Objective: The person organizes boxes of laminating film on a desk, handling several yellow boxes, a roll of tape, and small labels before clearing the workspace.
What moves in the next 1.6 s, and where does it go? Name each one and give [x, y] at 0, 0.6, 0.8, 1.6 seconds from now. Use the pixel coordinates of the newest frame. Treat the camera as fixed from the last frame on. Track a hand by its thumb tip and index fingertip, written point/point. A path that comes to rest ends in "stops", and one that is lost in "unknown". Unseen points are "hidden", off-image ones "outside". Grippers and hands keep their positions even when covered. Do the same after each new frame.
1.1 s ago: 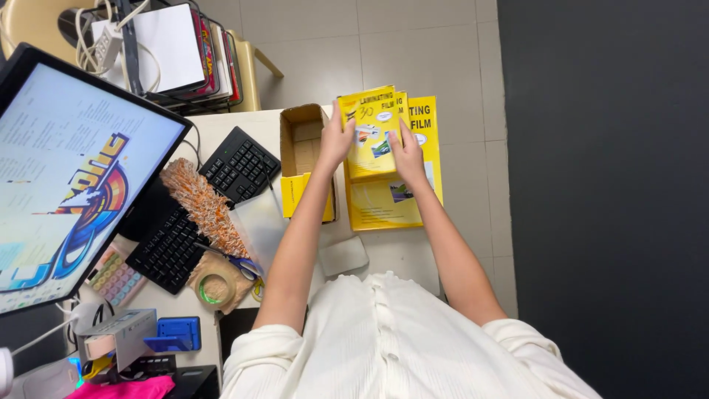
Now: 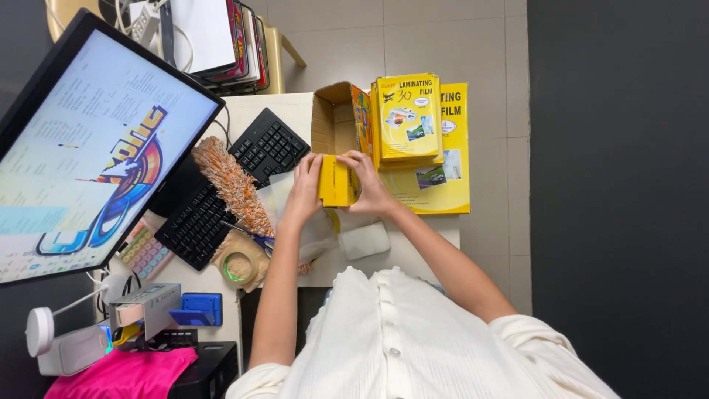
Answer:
small yellow film box marked 25: [328, 181] [299, 157] [287, 151] [344, 170]
small yellow film box: [345, 182] [346, 172] [344, 175] [417, 193]
left hand: [323, 193]/[322, 154] [305, 185]/[273, 134] [300, 181]/[253, 133] [351, 200]/[313, 150]
right hand: [339, 206]/[340, 157] [344, 199]/[351, 146] [339, 205]/[348, 148] [401, 217]/[381, 188]

